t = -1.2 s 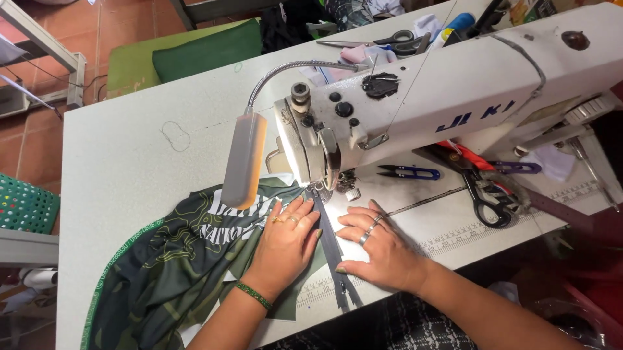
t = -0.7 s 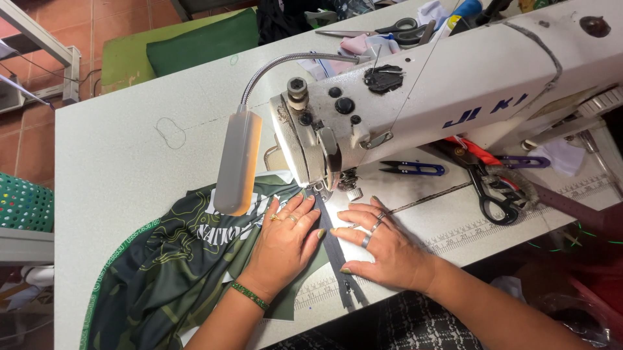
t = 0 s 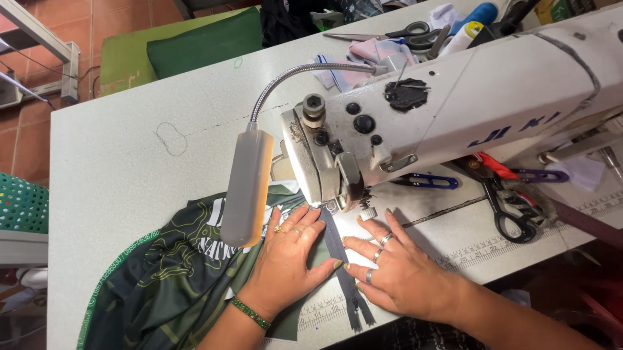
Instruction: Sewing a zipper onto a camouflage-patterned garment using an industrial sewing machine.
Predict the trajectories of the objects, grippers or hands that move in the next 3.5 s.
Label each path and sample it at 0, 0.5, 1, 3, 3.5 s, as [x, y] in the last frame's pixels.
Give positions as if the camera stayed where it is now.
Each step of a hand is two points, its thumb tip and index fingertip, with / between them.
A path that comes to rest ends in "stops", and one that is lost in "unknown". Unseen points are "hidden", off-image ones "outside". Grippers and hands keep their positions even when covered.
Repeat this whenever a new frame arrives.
camouflage garment with white lettering: [180, 270] [177, 267] [178, 249] [137, 277] [124, 289]
dark gray zipper: [339, 261] [335, 249] [329, 234] [234, 198] [237, 246]
left hand: [338, 263]/[324, 226] [328, 243]/[316, 207] [322, 222]/[311, 182] [250, 205]/[212, 169] [269, 267]/[222, 217]
right hand: [358, 284]/[349, 269] [353, 257]/[341, 251] [355, 233]/[332, 226] [407, 128]/[396, 116] [426, 175]/[409, 164]

